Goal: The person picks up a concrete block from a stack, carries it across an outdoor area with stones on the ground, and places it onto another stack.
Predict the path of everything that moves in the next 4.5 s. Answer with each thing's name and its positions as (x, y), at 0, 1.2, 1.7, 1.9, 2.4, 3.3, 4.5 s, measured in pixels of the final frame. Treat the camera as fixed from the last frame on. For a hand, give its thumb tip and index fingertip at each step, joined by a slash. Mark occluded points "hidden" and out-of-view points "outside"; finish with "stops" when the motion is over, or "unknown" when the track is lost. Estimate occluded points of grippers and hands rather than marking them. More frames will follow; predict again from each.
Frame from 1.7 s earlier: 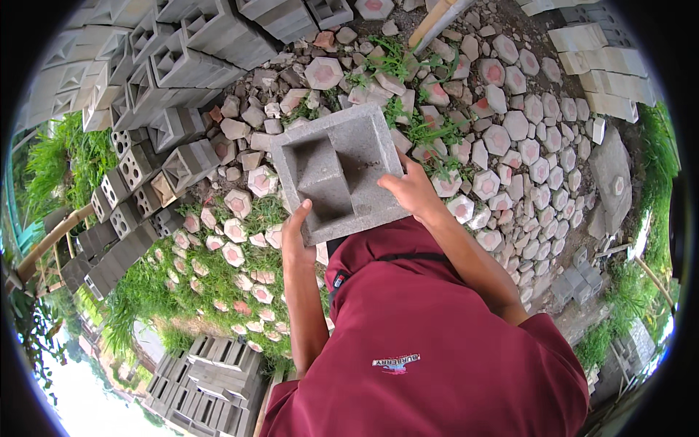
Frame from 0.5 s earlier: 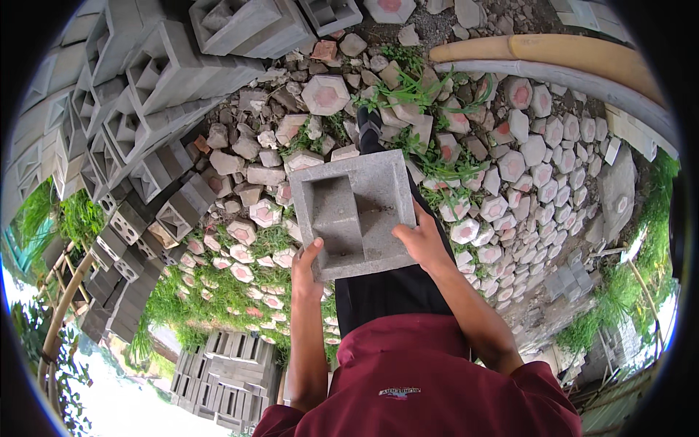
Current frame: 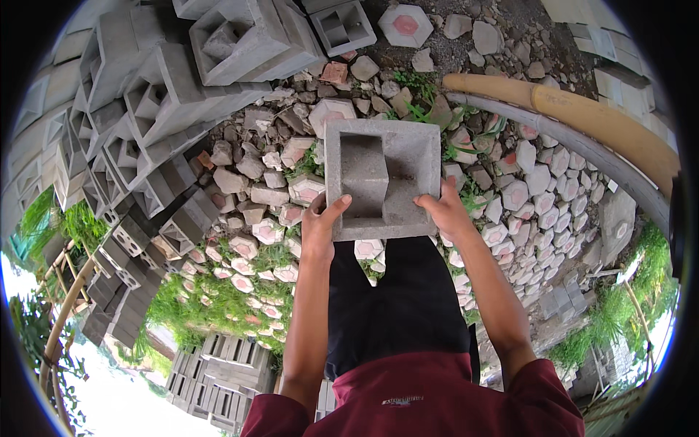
square gray concrete vent block: (382, 180) (347, 31) (345, 26) stops
left hand: (347, 198)/(338, 192) (340, 52)/(342, 54) (335, 45)/(339, 48) (335, 45)/(339, 48) (348, 52)/(351, 57) (361, 96)/(354, 90) (467, 368)/(474, 363)
right hand: (421, 197)/(420, 174) (372, 32)/(379, 26) (369, 23)/(375, 16) (367, 22)/(372, 10) (380, 51)/(391, 41) (394, 115)/(397, 111) (441, 358)/(444, 351)

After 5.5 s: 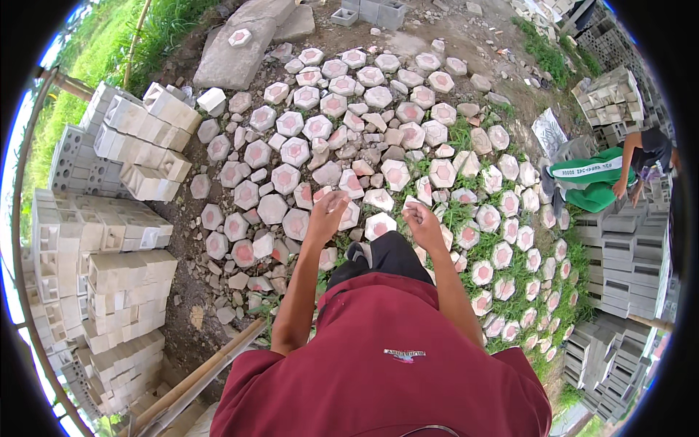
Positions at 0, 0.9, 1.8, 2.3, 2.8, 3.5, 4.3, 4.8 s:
left hand: (346, 201)/(344, 199) (350, 66)/(349, 70) outside outside outside outside (332, 12)/(326, 16) (337, 16)/(330, 16)
right hand: (406, 213)/(407, 206) (399, 70)/(399, 68) (373, 5)/(373, 7) outside outside outside (343, 8)/(345, 12) (351, 21)/(359, 23)

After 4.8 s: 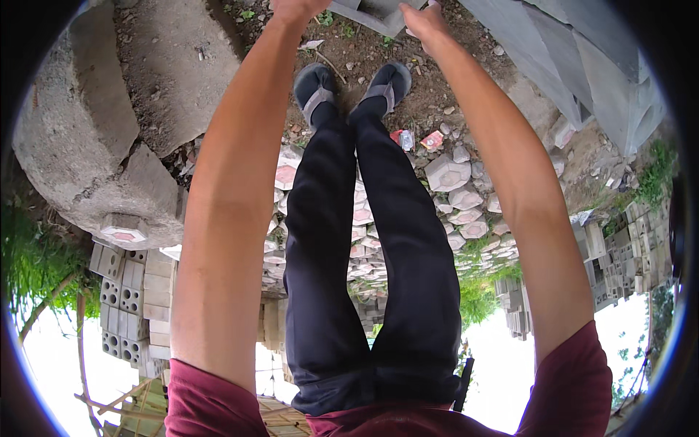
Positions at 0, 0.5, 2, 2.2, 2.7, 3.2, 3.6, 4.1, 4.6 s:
square gray concrete vent block: (374, 11) outside hidden hidden outside outside outside (347, 429) (349, 413)
right hand: (407, 4)/(436, 1) (402, 13)/(423, 7) unknown

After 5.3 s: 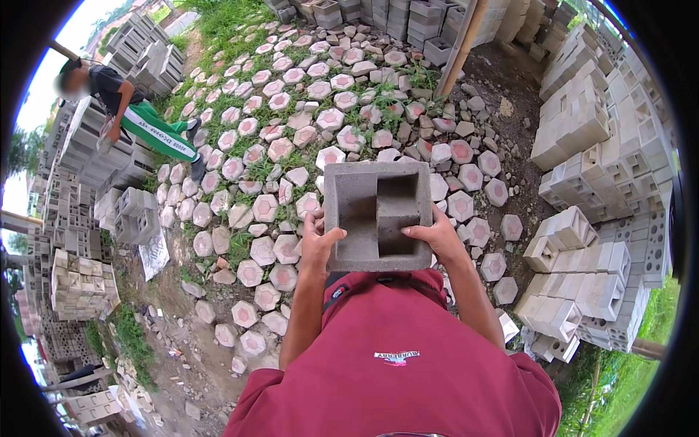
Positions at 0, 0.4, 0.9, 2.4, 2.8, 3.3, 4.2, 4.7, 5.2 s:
square gray concrete vent block: (378, 216) (364, 143) (340, 59) outside outside outside (424, 20) (435, 27) (438, 42)
left hand: (342, 232)/(329, 213) (333, 155)/(324, 148) (313, 65)/(308, 63) outside outside outside (415, 16)/(414, 17) (424, 21)/(415, 27) (429, 37)/(427, 42)
right hand: (408, 232)/(412, 199) (392, 149)/(391, 133) (363, 61)/(368, 57) outside outside (393, 0)/(400, 7) (426, 27)/(428, 32) (437, 30)/(440, 35) (442, 47)/(446, 52)

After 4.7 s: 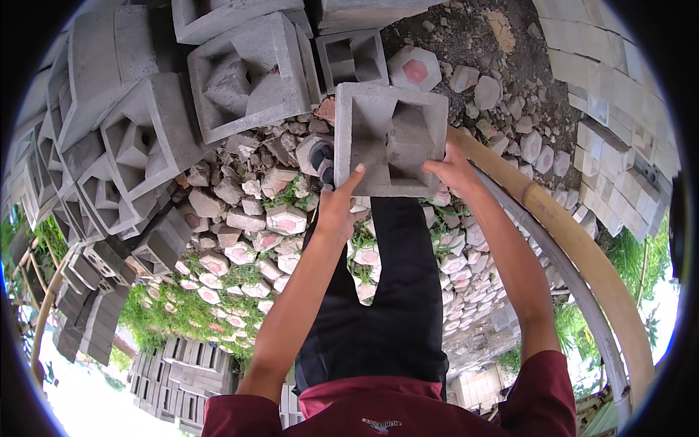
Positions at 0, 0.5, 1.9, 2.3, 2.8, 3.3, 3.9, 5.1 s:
square gray concrete vent block: (390, 140) (367, 87) (354, 59) stops
left hand: (361, 170)/(341, 177) (350, 113)/(349, 114) (345, 121)/(323, 107) (360, 173)/(342, 152) (364, 265)/(354, 232) (408, 306)/(415, 263) (472, 331)/(550, 247) (471, 382)/(490, 365)
right hand: (424, 164)/(424, 145) (397, 99)/(397, 83) (417, 127)/(420, 119) (430, 225)/(431, 217) (416, 281)/(424, 266) (462, 306)/(476, 286) (508, 317)/(523, 280) (447, 402)/(456, 391)

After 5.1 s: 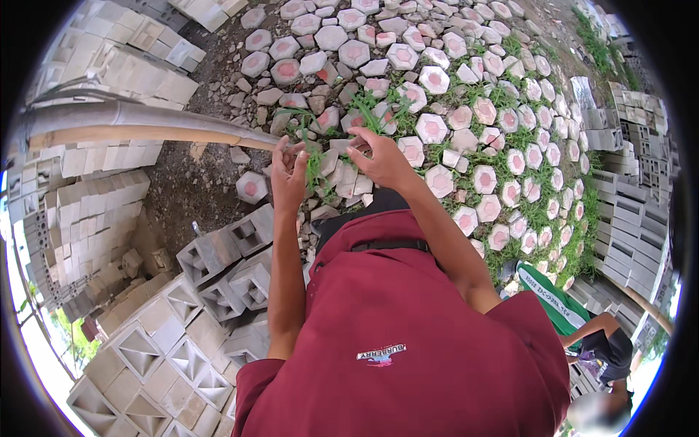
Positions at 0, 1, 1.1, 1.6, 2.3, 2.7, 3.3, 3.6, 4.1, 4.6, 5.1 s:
left hand: (301, 155)/(287, 139) outside outside outside outside outside outside unknown
right hand: (350, 152)/(351, 132) (506, 11)/(505, 10) outside outside outside outside outside unknown

